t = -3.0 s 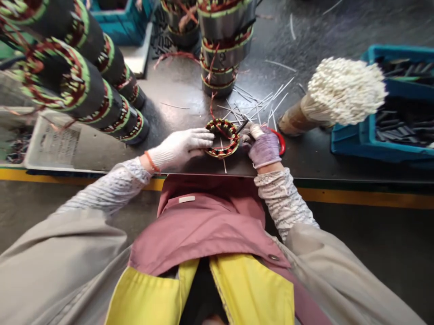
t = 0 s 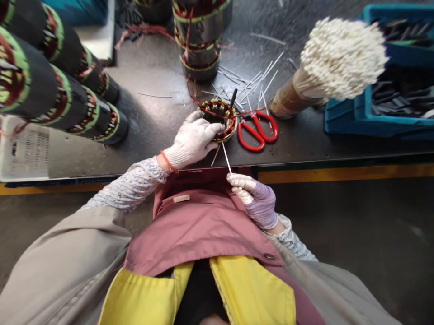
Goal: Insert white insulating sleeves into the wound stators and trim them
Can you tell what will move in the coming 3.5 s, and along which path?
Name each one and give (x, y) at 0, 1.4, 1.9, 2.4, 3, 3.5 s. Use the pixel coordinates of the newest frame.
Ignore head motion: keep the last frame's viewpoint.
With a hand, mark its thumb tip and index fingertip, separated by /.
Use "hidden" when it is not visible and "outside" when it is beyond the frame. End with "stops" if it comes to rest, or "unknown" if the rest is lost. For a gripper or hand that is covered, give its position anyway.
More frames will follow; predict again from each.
white insulating sleeve: (227, 159) (222, 141) (222, 140) (221, 140) (223, 136) (226, 150)
left hand: (217, 143)/(222, 128) (221, 138)/(224, 139) (220, 138)/(223, 139) (220, 137)/(224, 139) (220, 137)/(223, 139) (221, 142)/(224, 126)
right hand: (234, 190)/(231, 184) (219, 145)/(224, 151) (217, 145)/(223, 151) (218, 146)/(223, 152) (215, 142)/(223, 150) (224, 158)/(233, 164)

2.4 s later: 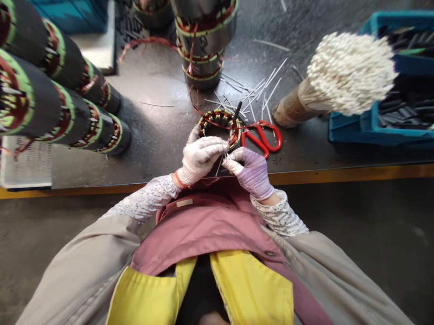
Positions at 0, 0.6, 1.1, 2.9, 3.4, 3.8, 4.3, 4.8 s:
white insulating sleeve: (226, 155) (228, 152) (232, 167) (268, 136) (273, 128) stops
white insulating sleeve: hidden hidden hidden hidden (242, 162) (229, 167) (231, 170) (227, 154)
left hand: (224, 150)/(227, 150) (224, 150)/(227, 151) (225, 153)/(228, 137) (210, 145)/(222, 142) (215, 152)/(223, 138) (216, 152)/(225, 136) (217, 151)/(226, 134) (221, 142)/(223, 128)
right hand: (222, 160)/(227, 165) (220, 156)/(227, 162) (229, 174)/(238, 178) unknown

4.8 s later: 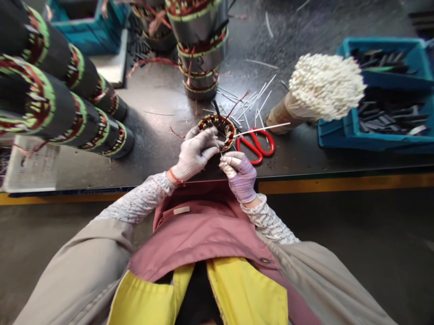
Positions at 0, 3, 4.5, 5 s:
white insulating sleeve: (263, 129) hidden (255, 93) (255, 93)
white insulating sleeve: (222, 155) hidden (269, 137) (269, 137)
white insulating sleeve: hidden (236, 159) (226, 155) (228, 154)
right hand: (221, 161)/(219, 160) (246, 196)/(241, 195) (219, 152)/(224, 158) (235, 162)/(238, 171)

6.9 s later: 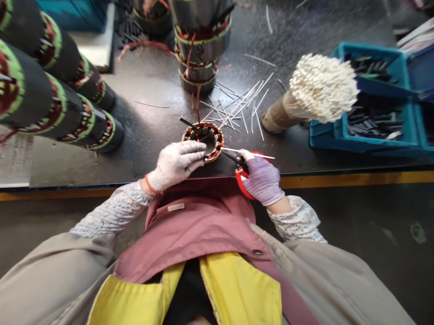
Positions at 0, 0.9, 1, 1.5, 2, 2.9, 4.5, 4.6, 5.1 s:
wound stator with copper coils: (203, 143) (201, 141) (202, 141) (195, 142) (188, 142) (142, 90) stops
wound stator with copper coils: hidden hidden hidden hidden outside hidden (209, 135) (212, 133) (216, 132)
red-handled scissors: (245, 166) (249, 147) (253, 142) stops
white insulating sleeve: hidden hidden hidden hidden hidden hidden (231, 178) (226, 171) (220, 171)
left hand: (205, 162)/(205, 158) (196, 158)/(194, 156) (194, 156)/(191, 158) (164, 158)/(163, 156) (191, 159)/(200, 144) unknown
right hand: (240, 170)/(241, 152) (245, 151)/(248, 140) (249, 149)/(256, 132) (204, 161)/(197, 154) (219, 152)/(213, 133) (249, 164)/(243, 159) (251, 212)/(248, 208) (237, 209)/(229, 212) (229, 205)/(224, 203)

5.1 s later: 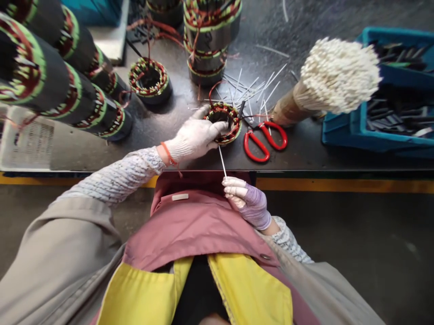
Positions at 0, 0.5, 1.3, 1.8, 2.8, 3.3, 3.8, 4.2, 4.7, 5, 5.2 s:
wound stator with copper coils: (222, 124) (224, 124) (222, 122) (228, 123) (217, 135) (218, 135) (221, 132) (225, 128) stops
white insulating sleeve: (222, 162) (227, 148) (226, 144) (226, 144) (251, 159) (260, 154) (267, 141) (274, 132) stops
white insulating sleeve: hidden hidden hidden hidden hidden hidden (265, 147) (233, 166) (227, 152) (227, 150) (226, 154)
left hand: (217, 144)/(227, 128) (223, 138)/(230, 120) (226, 141)/(232, 137) (221, 146)/(227, 131) (209, 148)/(217, 148) (209, 154)/(219, 150) (214, 150)/(227, 150) (221, 149)/(226, 143) (225, 144)/(229, 132) (227, 146)/(230, 146) (226, 146)/(231, 145)
right hand: (229, 196)/(224, 194) (226, 154)/(228, 155) (219, 141)/(225, 147) (241, 145)/(242, 162) (319, 76)/(336, 79) unknown

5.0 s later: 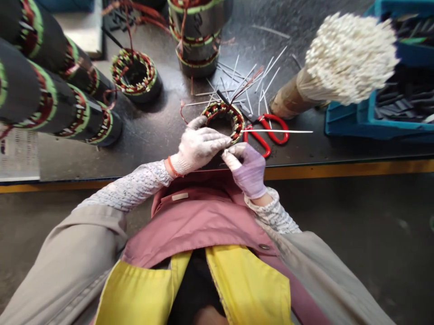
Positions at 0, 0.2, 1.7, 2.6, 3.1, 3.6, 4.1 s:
white insulating sleeve: (278, 131) (278, 131) (278, 131) (278, 131) (278, 131) (282, 116) (273, 108)
white insulating sleeve: (226, 150) (225, 154) (226, 151) (229, 157) (230, 143) (231, 159) (237, 149)
left hand: (225, 145)/(229, 144) (225, 146)/(230, 144) (224, 146)/(229, 145) (226, 146)/(230, 143) (223, 145)/(229, 142) (196, 140)/(203, 134) (201, 133)/(200, 138)
right hand: (225, 154)/(227, 158) (223, 155)/(225, 158) (220, 148)/(223, 155) (222, 163)/(230, 154) (242, 146)/(240, 160) (220, 147)/(221, 131) (333, 108)/(362, 84)

